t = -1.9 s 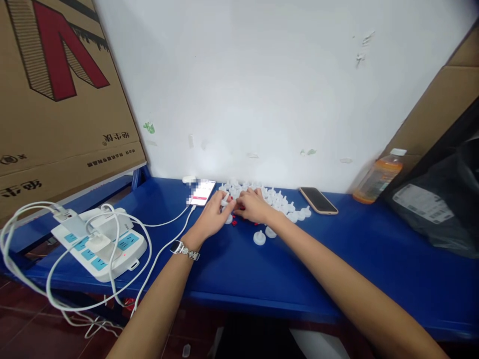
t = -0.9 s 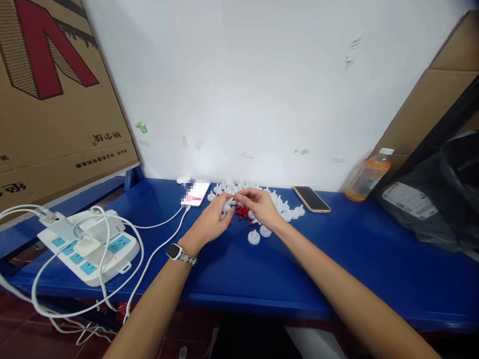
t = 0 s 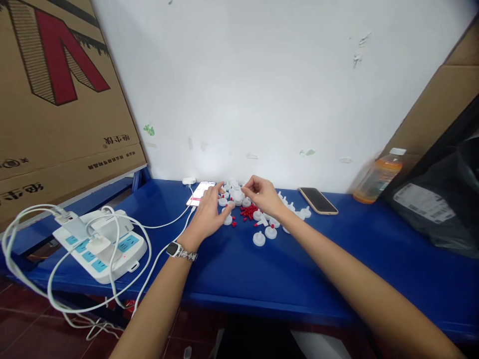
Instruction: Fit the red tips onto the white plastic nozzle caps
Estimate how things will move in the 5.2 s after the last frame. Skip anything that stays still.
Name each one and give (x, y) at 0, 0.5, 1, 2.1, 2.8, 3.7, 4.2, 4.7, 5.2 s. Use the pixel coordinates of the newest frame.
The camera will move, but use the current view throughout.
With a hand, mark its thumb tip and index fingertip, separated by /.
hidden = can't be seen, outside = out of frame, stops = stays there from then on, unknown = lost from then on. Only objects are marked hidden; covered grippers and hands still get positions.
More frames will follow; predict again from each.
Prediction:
white plastic nozzle cap: (238, 195) (232, 207) (232, 209) hidden hidden hidden hidden hidden hidden
white plastic nozzle cap: hidden hidden hidden (226, 210) (238, 205) (233, 197) (220, 207) (224, 206) hidden
white plastic nozzle cap: hidden hidden hidden hidden hidden hidden hidden (223, 191) (228, 202)
left hand: (233, 205)/(228, 185) (215, 200)/(217, 198) (208, 203)/(209, 199) (234, 209)/(233, 202) (243, 210)/(243, 203) (224, 192)/(225, 183) (212, 203)/(216, 204) (217, 205)/(220, 205) (233, 206)/(233, 197)
right hand: (241, 191)/(246, 194) (232, 203)/(232, 202) (214, 191)/(215, 192) (240, 219)/(239, 220) (246, 199)/(254, 202) (233, 190)/(243, 194) (219, 203)/(221, 203) (220, 186)/(223, 186) (233, 194)/(234, 201)

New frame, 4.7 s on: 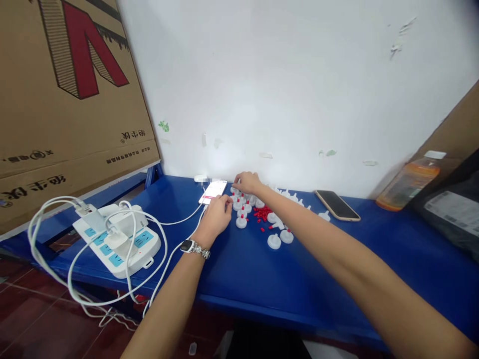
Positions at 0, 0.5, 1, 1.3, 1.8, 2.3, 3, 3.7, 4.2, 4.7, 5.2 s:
white plastic nozzle cap: (235, 189) (243, 202) (241, 203) (241, 203) (249, 206) (253, 209) (249, 216) hidden hidden hidden hidden
white plastic nozzle cap: hidden hidden hidden hidden hidden hidden hidden (257, 213) (244, 206) (258, 211) (264, 214)
left hand: (230, 203)/(233, 203) (249, 206)/(248, 196) (248, 202)/(246, 201) (248, 203)/(246, 200) (257, 211)/(252, 208) (262, 214)/(260, 208) (245, 213)/(245, 212) (268, 218)/(264, 213) (252, 207)/(248, 208) (267, 215)/(263, 216) (272, 220)/(271, 213)
right hand: (233, 185)/(236, 184) (250, 193)/(249, 200) (248, 219)/(251, 219) (251, 213)/(252, 215) (258, 197)/(259, 201) (256, 199)/(260, 204) (250, 208)/(248, 209) (267, 205)/(268, 209) (255, 230)/(255, 231) (272, 206)/(274, 205) (275, 204)/(273, 208)

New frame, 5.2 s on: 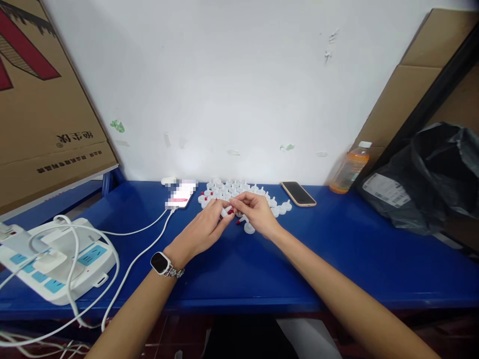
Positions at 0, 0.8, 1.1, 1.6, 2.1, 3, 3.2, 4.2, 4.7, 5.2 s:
white plastic nozzle cap: (226, 211) (226, 209) (226, 208) (241, 211) (241, 213) hidden hidden hidden hidden hidden
white plastic nozzle cap: hidden hidden hidden hidden hidden (217, 205) (216, 206) (224, 208) (226, 207) (219, 203)
left hand: (232, 216)/(233, 210) (231, 214)/(232, 192) (230, 214)/(231, 193) (228, 209)/(231, 194) (219, 200)/(224, 207) (222, 208)/(221, 200) (222, 208)/(222, 201) (230, 214)/(232, 206) (230, 212)/(232, 202) (221, 203)/(224, 186)
right hand: (232, 201)/(234, 205) (230, 199)/(242, 208) (232, 197)/(236, 212) (242, 199)/(247, 213) (247, 217)/(254, 221) (230, 208)/(231, 211) (231, 216)/(234, 216) (228, 199)/(238, 201) (231, 198)/(236, 202) (226, 201)/(232, 206)

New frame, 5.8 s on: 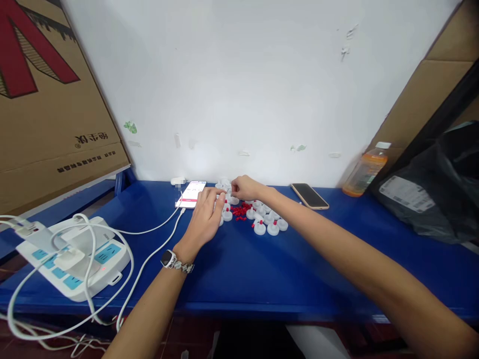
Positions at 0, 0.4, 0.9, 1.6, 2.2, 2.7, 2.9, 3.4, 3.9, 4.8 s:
white plastic nozzle cap: hidden hidden hidden (234, 204) (234, 206) (237, 204) (238, 204) (232, 191) (230, 196) hidden
left hand: (224, 196)/(229, 195) (223, 195)/(229, 196) (221, 195)/(224, 198) (238, 211)/(236, 201) (237, 211)/(239, 201) (240, 212)/(243, 197) (241, 213)/(243, 194) (233, 201)/(226, 176) (223, 197)/(226, 195) (225, 198)/(226, 199)
right hand: (237, 195)/(235, 197) (238, 195)/(237, 197) (225, 196)/(229, 195) (243, 193)/(240, 199) (245, 206)/(247, 209) (244, 197)/(248, 200) (245, 196)/(251, 199) (237, 184)/(247, 188) (230, 191)/(230, 191) (234, 196)/(233, 195)

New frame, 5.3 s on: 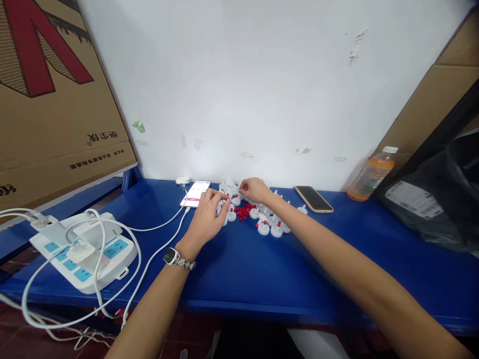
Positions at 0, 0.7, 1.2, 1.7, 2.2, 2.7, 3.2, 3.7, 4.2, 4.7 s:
white plastic nozzle cap: (222, 204) (234, 207) (237, 205) (242, 207) (241, 204) (241, 194) hidden hidden hidden hidden
left hand: (229, 201)/(230, 202) (240, 212)/(240, 203) (242, 211)/(242, 203) (246, 214)/(248, 197) (244, 209)/(241, 185) (232, 202)/(234, 197) (222, 201)/(225, 199) (241, 211)/(240, 200) stops
right hand: (241, 191)/(241, 191) (247, 215)/(250, 215) (247, 201)/(248, 204) (251, 198)/(253, 201) (246, 194)/(251, 199) (241, 192)/(239, 192) (236, 185)/(236, 187) (247, 197)/(245, 203) (244, 218)/(244, 217) (245, 215)/(247, 218)

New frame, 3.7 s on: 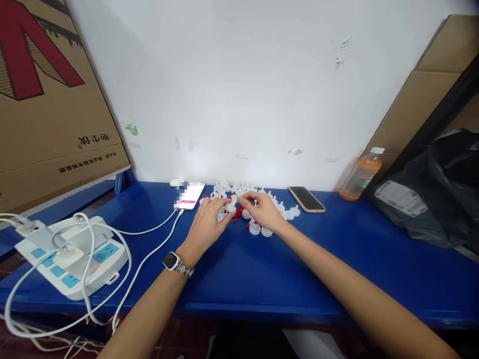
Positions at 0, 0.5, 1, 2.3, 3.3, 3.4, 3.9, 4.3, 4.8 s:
white plastic nozzle cap: (230, 205) (228, 207) (227, 208) (224, 208) (234, 211) (233, 211) (236, 209) (239, 209) (240, 210)
small red tip: hidden hidden hidden hidden hidden (252, 231) (244, 198) (245, 201) (245, 205)
left hand: (234, 212)/(233, 202) (231, 212)/(232, 204) (231, 212)/(231, 205) (229, 211)/(229, 205) (238, 216)/(238, 209) (238, 216)/(238, 208) (239, 216)/(240, 207) (243, 216)/(244, 207) (242, 216)/(244, 208)
right hand: (240, 198)/(238, 204) (237, 219)/(238, 219) (239, 216)/(241, 219) (232, 245)/(239, 237) (252, 244)/(253, 247) (252, 243)/(254, 247) (243, 193)/(243, 199) (243, 192)/(245, 198) (243, 199)/(244, 204)

